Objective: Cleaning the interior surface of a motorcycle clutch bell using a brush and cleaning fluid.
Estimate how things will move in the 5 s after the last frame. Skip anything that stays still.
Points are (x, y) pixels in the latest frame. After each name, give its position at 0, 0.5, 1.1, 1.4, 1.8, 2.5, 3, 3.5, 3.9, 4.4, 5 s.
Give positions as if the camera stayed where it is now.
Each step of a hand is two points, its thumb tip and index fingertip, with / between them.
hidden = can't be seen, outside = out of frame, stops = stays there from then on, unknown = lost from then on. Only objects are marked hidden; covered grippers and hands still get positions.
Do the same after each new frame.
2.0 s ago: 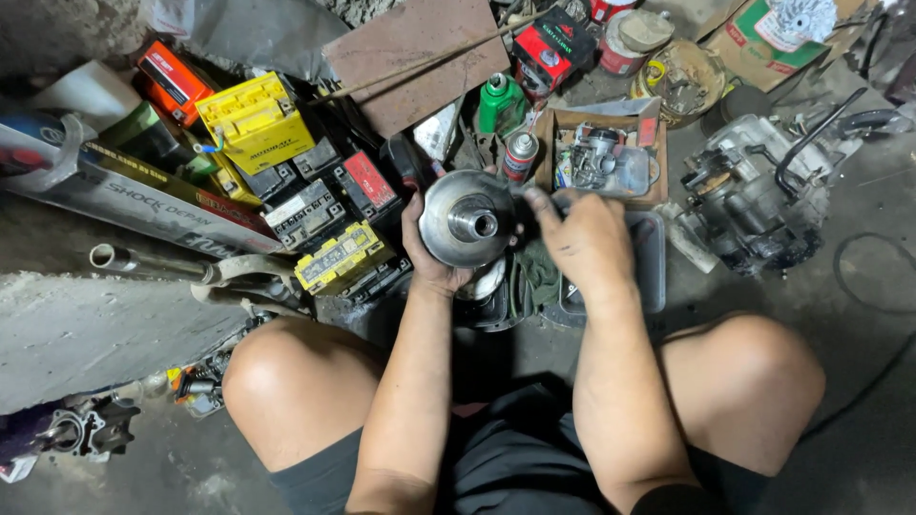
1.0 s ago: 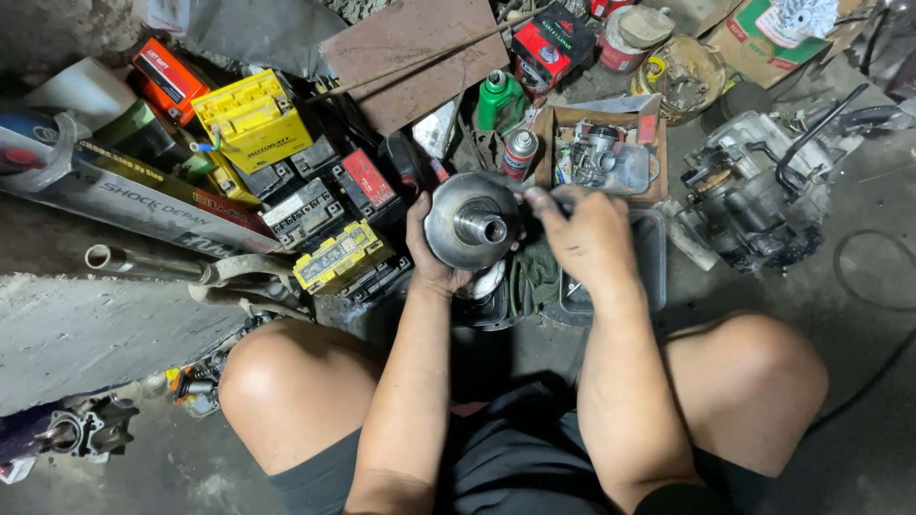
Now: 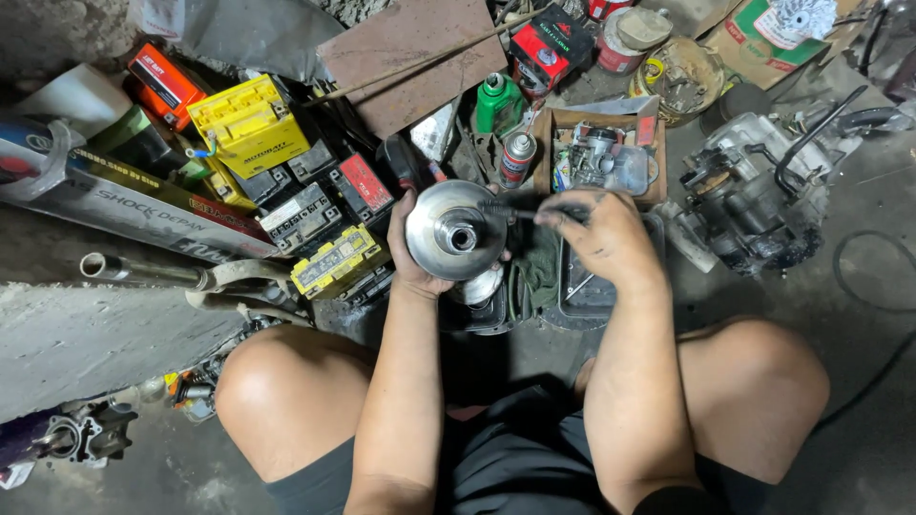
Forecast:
round steel clutch pulley with shaft: (457, 230) (450, 224) (464, 218) (473, 215) (470, 214) (474, 213) (464, 211) (473, 213) (486, 211) (467, 222) (444, 205)
small dark cleaning brush: (527, 215) (514, 250) (510, 240) (515, 235) (513, 230) (501, 256) (513, 260) (526, 176) (526, 202) (498, 227) (522, 217)
left hand: (407, 195)/(481, 185) (401, 192)/(466, 176) (412, 190)/(464, 177) (423, 184)/(464, 170) (419, 181)/(462, 168) (406, 191)/(462, 166) (402, 188)/(455, 167) (407, 189)/(463, 170) (411, 195)/(468, 159) (423, 189)/(484, 192) (384, 179)/(439, 164)
right hand: (539, 217)/(537, 211) (527, 250)/(526, 245) (519, 246)/(519, 241) (522, 242)/(521, 237) (517, 240)/(516, 236) (508, 251)/(510, 248) (523, 257)/(525, 253) (483, 244)/(520, 204) (504, 221)/(523, 197) (492, 238)/(481, 204) (536, 213)/(533, 217)

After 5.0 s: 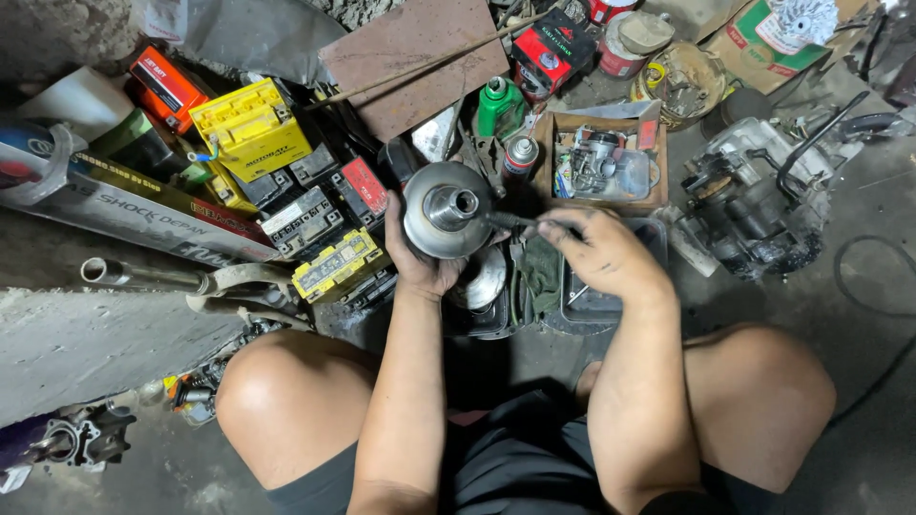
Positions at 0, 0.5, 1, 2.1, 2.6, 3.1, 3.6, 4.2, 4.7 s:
round steel clutch pulley with shaft: (448, 210) (448, 210) (453, 209) (434, 207) (433, 209) (443, 208) (449, 206) (458, 209) (472, 218)
small dark cleaning brush: (527, 223) (499, 260) (503, 257) (484, 263) (491, 256) (500, 245) (510, 255) (505, 235) (522, 212)
left hand: (388, 184)/(443, 169) (386, 186)/(439, 167) (395, 189)/(443, 166) (379, 199)/(419, 165) (378, 200)/(419, 167) (377, 197)/(429, 172) (387, 199)/(435, 171) (398, 201)/(450, 163) (411, 190)/(465, 170)
right hand: (541, 219)/(537, 223) (513, 254)/(505, 253) (514, 257)/(507, 252) (484, 300)/(488, 296) (509, 297)/(507, 300) (519, 252)/(509, 241) (531, 252)/(520, 248) (523, 233)/(514, 227) (544, 216)/(534, 209)

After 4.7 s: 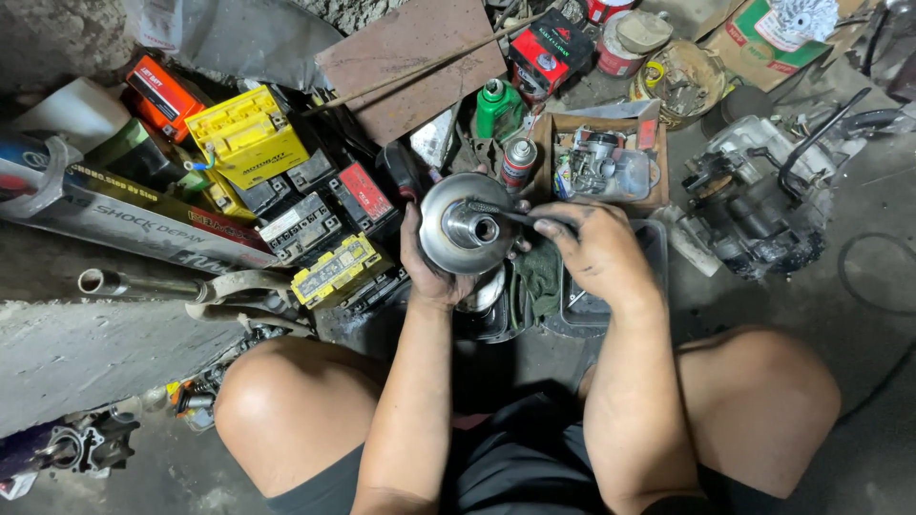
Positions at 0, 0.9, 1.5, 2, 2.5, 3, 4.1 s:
round steel clutch pulley with shaft: (468, 223) (482, 239) (488, 241) (485, 241) (472, 246) (458, 241) (450, 232)
small dark cleaning brush: (518, 216) (528, 226) (534, 203) (528, 215) (528, 215) (528, 216) (522, 240)
left hand: (407, 196)/(460, 175) (430, 198)/(487, 199) (440, 195)/(509, 205) (436, 196)/(500, 200) (422, 195)/(484, 205) (403, 197)/(465, 201) (387, 188)/(453, 183)
right hand: (540, 220)/(531, 212) (545, 224)/(540, 218) (555, 214)/(548, 210) (548, 222)/(542, 221) (551, 214)/(544, 210) (547, 216)/(540, 210) (539, 239)/(535, 232)

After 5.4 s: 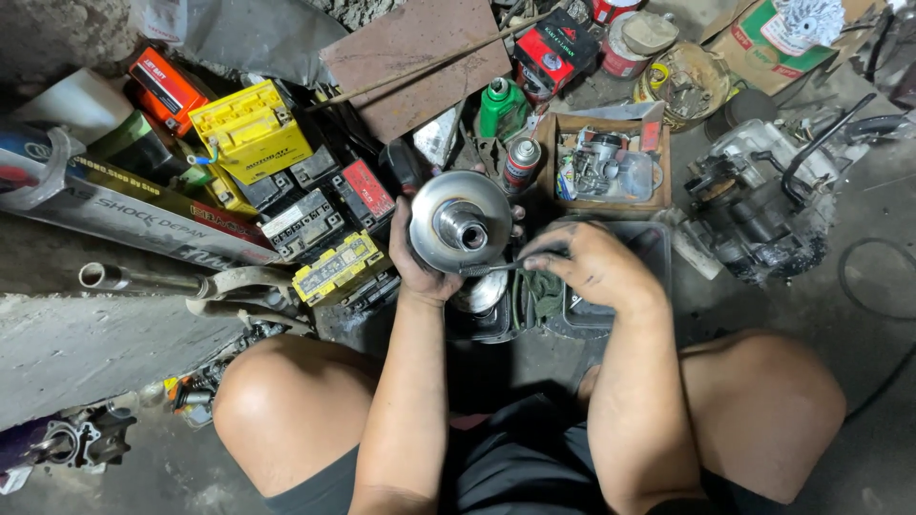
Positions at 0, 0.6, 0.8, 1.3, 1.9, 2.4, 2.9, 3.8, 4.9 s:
round steel clutch pulley with shaft: (461, 222) (465, 220) (462, 219) (465, 222) (464, 220) (467, 220) (472, 220) (458, 214) (437, 212)
left hand: (395, 189)/(454, 175) (400, 190)/(456, 177) (394, 192)/(450, 178) (401, 190)/(459, 178) (396, 190)/(453, 179) (403, 191)/(464, 171) (409, 195)/(467, 169) (393, 204)/(446, 169) (375, 210)/(431, 164)

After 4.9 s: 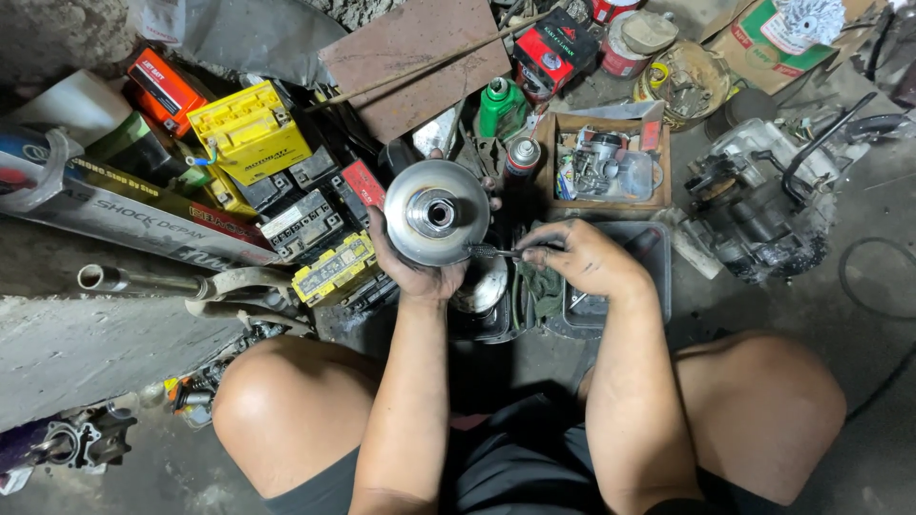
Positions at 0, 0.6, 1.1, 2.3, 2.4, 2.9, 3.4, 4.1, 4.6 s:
round steel clutch pulley with shaft: (437, 213) (438, 212) (443, 211) (439, 212) (433, 210) (436, 214) (445, 217) (452, 225) (468, 241)
small dark cleaning brush: (511, 252) (508, 238) (501, 251) (515, 232) (524, 220) (508, 240) (520, 234) stops
left hand: (374, 211)/(431, 165) (378, 205)/(434, 161) (382, 206)/(440, 162) (371, 201)/(429, 165) (368, 199)/(424, 165) (363, 189)/(417, 168) (374, 185)/(430, 171) (389, 188)/(454, 174) (413, 195)/(495, 194)
right hand: (521, 255)/(517, 252) (519, 243)/(516, 229) (515, 255)/(513, 247) (534, 240)/(529, 250) (544, 233)/(538, 240) (523, 245)/(516, 249) (535, 238)/(526, 236) stops

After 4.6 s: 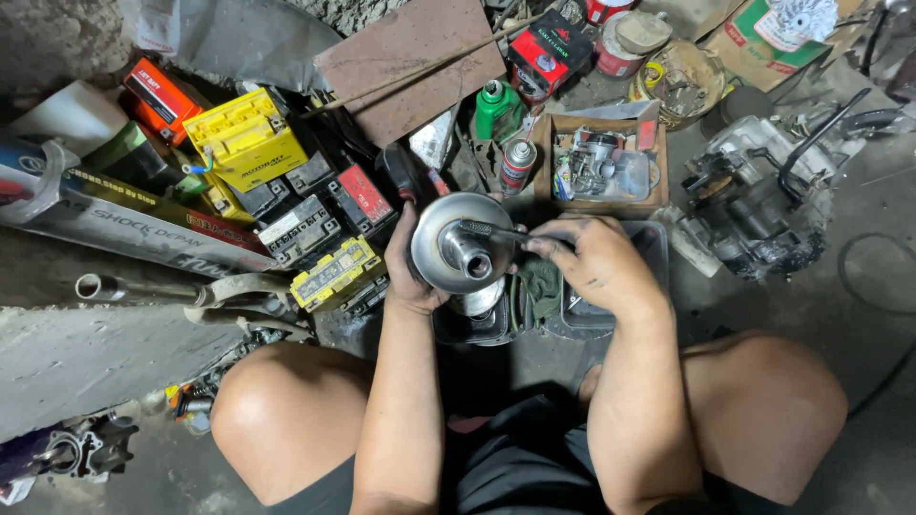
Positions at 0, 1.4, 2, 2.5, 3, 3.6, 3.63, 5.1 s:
round steel clutch pulley with shaft: (462, 243) (477, 251) (471, 249) (478, 254) (469, 247) (456, 239) (456, 240) (451, 227)
small dark cleaning brush: (510, 235) (524, 217) (514, 221) (523, 217) (548, 215) (533, 222) (534, 218) (504, 265)
left hand: (406, 198)/(488, 195) (425, 199)/(490, 210) (418, 196)/(488, 203) (442, 213)/(483, 218) (431, 204)/(479, 208) (400, 191)/(468, 193) (402, 193)/(468, 196) (385, 200)/(453, 170)
right hand: (535, 238)/(528, 238) (548, 228)/(544, 228) (541, 233)/(535, 232) (551, 228)/(547, 226) (571, 227)/(573, 225) (558, 227)/(548, 219) (558, 226)/(549, 217) (519, 267)/(516, 260)

